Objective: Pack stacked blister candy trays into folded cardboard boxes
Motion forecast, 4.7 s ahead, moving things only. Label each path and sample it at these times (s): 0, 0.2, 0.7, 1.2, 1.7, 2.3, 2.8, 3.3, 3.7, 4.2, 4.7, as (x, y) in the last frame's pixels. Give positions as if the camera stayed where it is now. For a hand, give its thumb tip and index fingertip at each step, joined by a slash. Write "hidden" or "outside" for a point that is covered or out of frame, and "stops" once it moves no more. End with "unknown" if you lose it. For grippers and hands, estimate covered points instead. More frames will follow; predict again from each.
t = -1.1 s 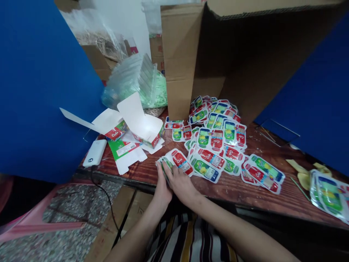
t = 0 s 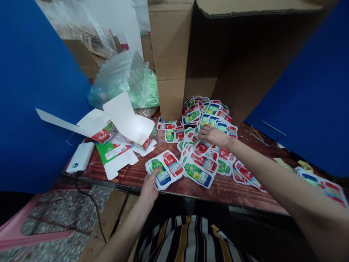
bunch of red and green candy trays: (201, 167) (201, 167) (198, 160) (200, 162) (202, 154) (200, 160) (199, 165) (201, 157) (201, 155) (200, 154) (198, 158)
right hand: (203, 136)/(203, 138) (211, 134)/(210, 135) (201, 174)/(195, 167) (209, 179)/(207, 164) (213, 163)/(211, 161) (210, 174)/(205, 172) (209, 186)/(197, 176) (207, 172)/(200, 164) (210, 171)/(197, 165) (204, 171)/(196, 164) (198, 180)/(195, 170)

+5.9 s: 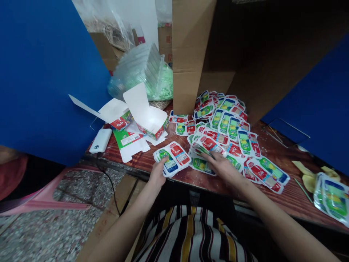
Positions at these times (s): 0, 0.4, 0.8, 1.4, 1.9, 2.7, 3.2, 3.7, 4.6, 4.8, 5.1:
bunch of red and green candy trays: (206, 148) (175, 148) (176, 151) hidden hidden hidden hidden hidden hidden hidden hidden
red and green blister candy tray: hidden (204, 160) (204, 160) (203, 157) (209, 149) (206, 150) (210, 149) (226, 147) (255, 143) hidden hidden
left hand: (170, 157)/(169, 155) (169, 156)/(168, 154) (158, 153)/(167, 153) (166, 157)/(165, 155) stops
right hand: (212, 161)/(202, 153) (181, 157)/(172, 144) (171, 162)/(165, 153) (205, 170)/(199, 157) (206, 159)/(203, 149) (206, 164)/(190, 157) (214, 162)/(204, 158) unknown

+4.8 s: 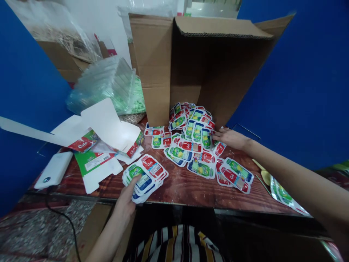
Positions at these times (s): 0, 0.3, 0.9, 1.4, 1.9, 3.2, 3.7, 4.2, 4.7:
thick stack of blister candy trays: (146, 176) (146, 176) (146, 177) (146, 176) (156, 177) (171, 174) (171, 175) (169, 175) (171, 172)
bunch of red and green candy trays: (208, 138) (203, 134) (199, 132) (200, 132) (214, 135) (175, 170) hidden hidden hidden
left hand: (142, 176)/(140, 173) (142, 176)/(141, 173) (142, 176)/(142, 174) (143, 175)/(142, 174) (154, 177)/(153, 175) (169, 171)/(168, 171) (164, 171)/(166, 169) (162, 170)/(164, 168) (165, 186)/(163, 165)
right hand: (220, 138)/(213, 140) (211, 136)/(202, 138) (204, 130)/(198, 134) (208, 131)/(203, 134) (221, 134)/(218, 132) (173, 179)/(170, 181) (182, 164)/(180, 161) (178, 168)/(174, 169) (178, 184)/(178, 161)

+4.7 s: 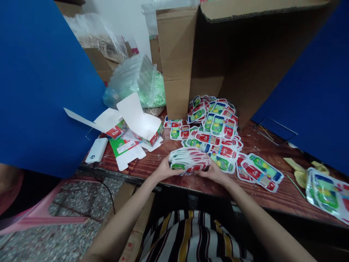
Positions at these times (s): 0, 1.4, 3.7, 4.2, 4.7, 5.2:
thick stack of blister candy trays: (189, 160) (185, 157) (144, 121) (145, 122) (146, 122) (148, 123)
left hand: (184, 171)/(182, 153) (186, 150)/(186, 150) (142, 113)/(144, 116) unknown
right hand: (196, 172)/(197, 151) (189, 143)/(185, 147) (144, 119)/(147, 117) unknown

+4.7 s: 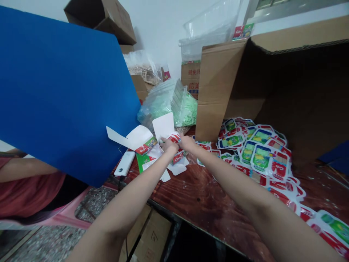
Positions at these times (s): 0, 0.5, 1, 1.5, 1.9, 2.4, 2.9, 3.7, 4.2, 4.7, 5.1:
folded cardboard box with long white flap: (140, 140) (140, 140) (140, 140) (140, 140) (138, 141) (137, 141) (158, 173) stops
small stack of blister candy trays: (201, 146) (201, 146) (201, 146) (201, 146) (201, 146) (203, 146) (210, 164) (232, 225) (216, 209) (216, 209) (216, 212)
red and green blister candy tray: (270, 162) (270, 162) (270, 162) (270, 162) (270, 162) (270, 162) (270, 162) (270, 162) (275, 176) (265, 189) (223, 208)
red and green blister candy tray: (207, 159) (207, 159) (207, 159) (207, 159) (209, 167) (212, 176) stops
right hand: (177, 144)/(180, 138) (181, 140)/(182, 140) (187, 139)/(185, 137) (202, 148)/(201, 146) (210, 174)/(208, 166) (212, 149)/(215, 148) unknown

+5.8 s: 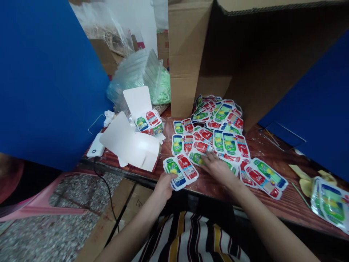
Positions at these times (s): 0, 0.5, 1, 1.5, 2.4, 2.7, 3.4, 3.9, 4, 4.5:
small stack of blister candy trays: (181, 170) (180, 170) (180, 171) (180, 171) (184, 170) (185, 169) (189, 174) stops
red and green blister candy tray: (202, 154) (203, 154) (192, 156) hidden hidden hidden hidden hidden hidden hidden
red and green blister candy tray: (183, 144) (183, 144) (183, 144) (181, 144) (188, 166) hidden hidden hidden hidden hidden
red and green blister candy tray: (183, 126) (183, 126) (183, 126) (183, 126) (183, 126) (183, 126) (192, 158) (193, 168) stops
left hand: (179, 177)/(177, 169) (179, 177)/(176, 168) (178, 173)/(176, 168) (179, 171)/(176, 168) (182, 166)/(180, 164) (184, 169)/(181, 167) (187, 170)/(185, 166) (189, 173)/(186, 168) stops
right hand: (203, 164)/(201, 156) (205, 165)/(199, 160) (190, 167)/(191, 171) (193, 155)/(183, 148) (185, 147)/(186, 148) (185, 127)/(190, 121) (203, 157)/(203, 157) (210, 160)/(201, 155) (216, 153)/(217, 141) (224, 157)/(223, 144)

